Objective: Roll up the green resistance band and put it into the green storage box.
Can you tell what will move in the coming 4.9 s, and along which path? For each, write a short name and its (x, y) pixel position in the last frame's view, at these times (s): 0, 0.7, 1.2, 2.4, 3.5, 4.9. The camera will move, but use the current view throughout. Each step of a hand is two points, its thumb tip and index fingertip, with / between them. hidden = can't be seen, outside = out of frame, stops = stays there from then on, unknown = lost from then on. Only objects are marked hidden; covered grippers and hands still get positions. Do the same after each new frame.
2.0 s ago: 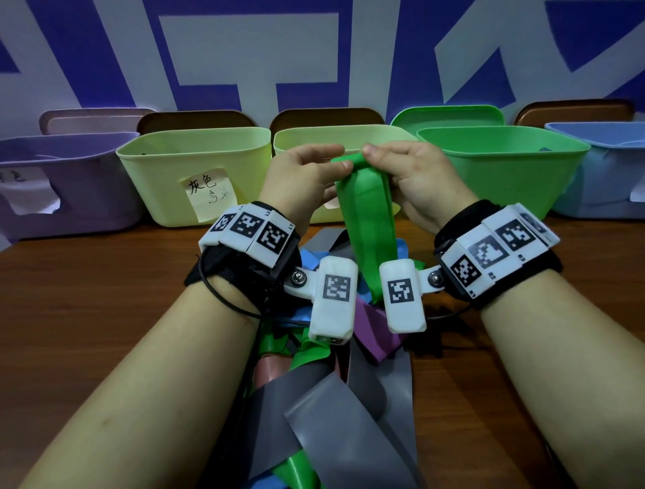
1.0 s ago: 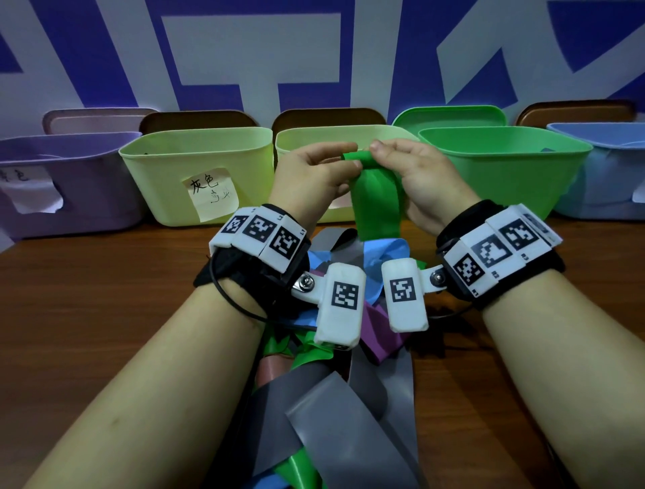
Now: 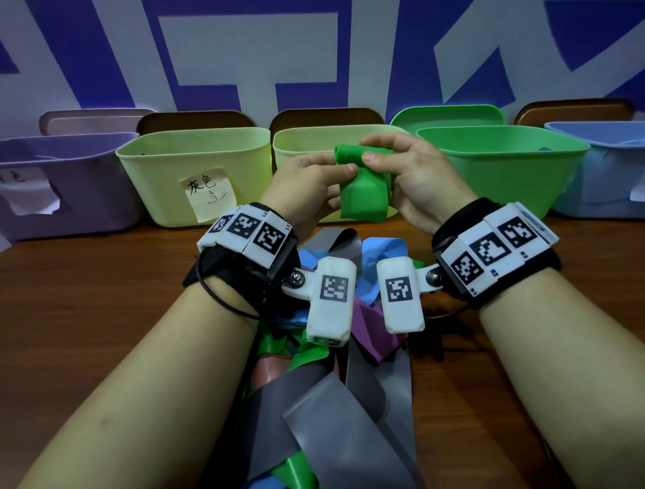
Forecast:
green resistance band: (364, 184) (366, 176) (357, 177) (358, 159) (348, 160) (355, 158)
left hand: (352, 172)/(362, 161) (352, 169)/(353, 153) (348, 176)/(353, 161) (357, 160)/(348, 166) (359, 164)/(355, 172) (352, 171)/(356, 171)
right hand: (359, 159)/(359, 144) (361, 159)/(364, 154) (359, 160)/(368, 160) (361, 141)/(359, 157) (356, 147)/(353, 161) (354, 168)/(358, 145)

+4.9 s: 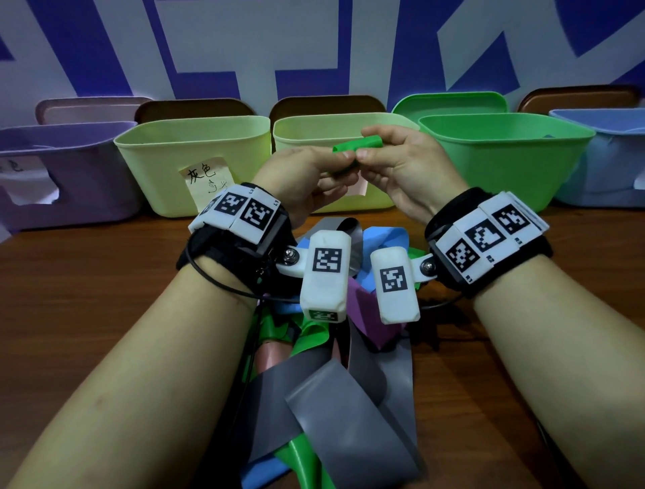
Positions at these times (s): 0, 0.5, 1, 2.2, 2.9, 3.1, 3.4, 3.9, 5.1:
green resistance band: (357, 144) (379, 102) outside (375, 48) outside outside outside (454, 105) (438, 165)
left hand: (353, 157)/(357, 157) (366, 113)/(363, 112) outside (375, 44)/(376, 40) outside outside (473, 3)/outside (433, 84)/(432, 87) (415, 95)/(412, 102)
right hand: (355, 155)/(359, 131) (370, 118)/(368, 100) outside (385, 48)/(383, 35) outside outside outside (446, 111)/(450, 109) (437, 172)/(442, 175)

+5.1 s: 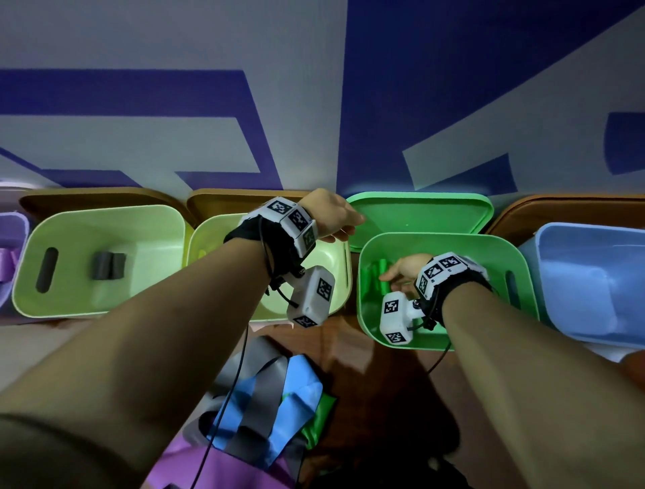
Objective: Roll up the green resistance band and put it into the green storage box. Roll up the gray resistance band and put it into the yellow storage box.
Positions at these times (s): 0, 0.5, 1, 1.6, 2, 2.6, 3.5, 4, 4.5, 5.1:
purple resistance band: (217, 470) (217, 470) (217, 470) (217, 470) (217, 470) (217, 470) (206, 473) outside outside outside
left hand: (364, 213)/(360, 220) (355, 215)/(352, 224) (351, 213)/(348, 222) (347, 207)/(343, 215) (332, 212)/(332, 223) (163, 340)/(162, 352) (197, 457)/(199, 442) outside outside (186, 462)/(184, 432)
right hand: (381, 283)/(387, 282) (380, 283)/(382, 284) (380, 286)/(379, 289) (388, 276)/(394, 281) (385, 249)/(389, 258) (231, 344)/(235, 360) (215, 373)/(212, 398) outside outside (266, 457)/(278, 456)

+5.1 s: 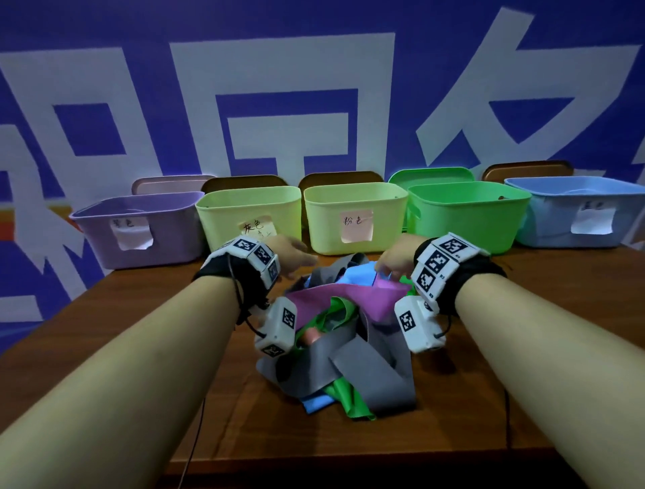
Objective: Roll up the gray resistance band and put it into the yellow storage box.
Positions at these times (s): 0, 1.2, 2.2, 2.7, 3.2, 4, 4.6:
gray resistance band: (333, 270) (338, 262) (330, 192) (368, 212) (367, 288) (351, 310) (355, 312)
left hand: (318, 257)/(309, 257) (332, 256)/(319, 263) (323, 81)/(313, 104) outside (366, 169)/(370, 178) (335, 211)/(337, 215) (335, 206)/(340, 198)
right hand: (378, 268)/(386, 277) (361, 265)/(357, 263) (353, 83)/(343, 93) outside (380, 168)/(373, 180) (337, 212)/(338, 213) (344, 205)/(343, 198)

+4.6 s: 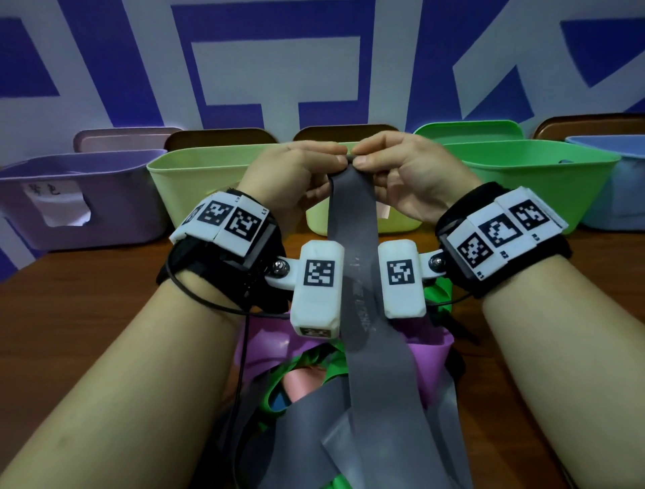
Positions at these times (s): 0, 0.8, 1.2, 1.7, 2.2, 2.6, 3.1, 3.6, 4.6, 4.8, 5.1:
gray resistance band: (365, 323) (361, 321) (361, 316) (362, 310) (359, 304) (359, 297) (358, 290) (357, 280) (352, 263) (351, 255) (352, 245)
left hand: (340, 165)/(348, 153) (335, 176)/(349, 157) (338, 152)/(344, 166) (336, 166)/(342, 152) (335, 173)/(346, 153) (339, 160)/(347, 164) (341, 167)/(346, 153) (337, 166)/(344, 159) (345, 158)/(346, 165) (338, 158)/(338, 175) (338, 168)/(338, 160)
right hand: (354, 164)/(354, 151) (346, 167)/(335, 156) (349, 169)/(342, 152) (345, 159)/(334, 161) (347, 162)/(342, 155) (351, 172)/(347, 156) (348, 157)/(343, 162) (345, 149)/(329, 163) (346, 164)/(333, 167) (343, 173)/(329, 159) (343, 156)/(333, 175)

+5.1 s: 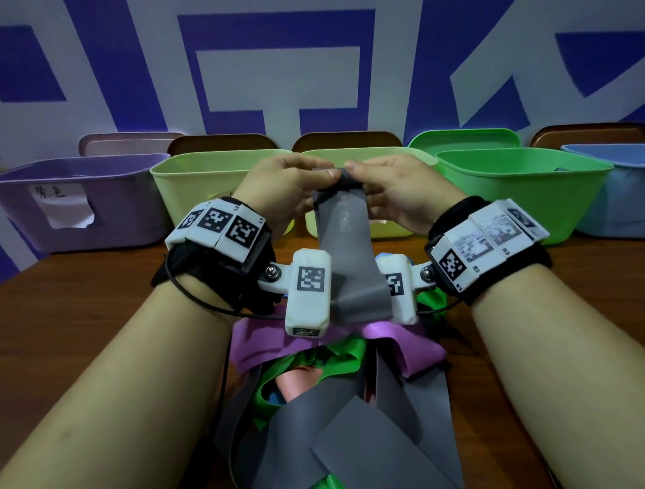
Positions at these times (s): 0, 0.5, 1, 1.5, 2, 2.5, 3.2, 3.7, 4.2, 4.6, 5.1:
gray resistance band: (350, 249) (350, 224) (344, 205) (347, 201) (346, 194) (348, 191) (345, 182) (345, 174) (344, 177) (344, 174) (333, 136)
left hand: (337, 174)/(337, 166) (332, 161)/(339, 161) (331, 146)/(338, 158) (332, 151)/(339, 157) (337, 144)/(343, 161) (335, 161)/(338, 151) (339, 167)/(336, 154) (338, 174)/(335, 154) (341, 149)/(341, 175) (339, 153)/(338, 167) (331, 143)/(329, 126)
right hand: (341, 162)/(332, 180) (345, 149)/(337, 149) (347, 158)/(340, 144) (351, 143)/(339, 155) (347, 157)/(340, 150) (346, 150)/(335, 158) (347, 156)/(338, 158) (346, 148)/(336, 154) (340, 163)/(334, 157) (339, 166)/(341, 150) (340, 162)/(331, 133)

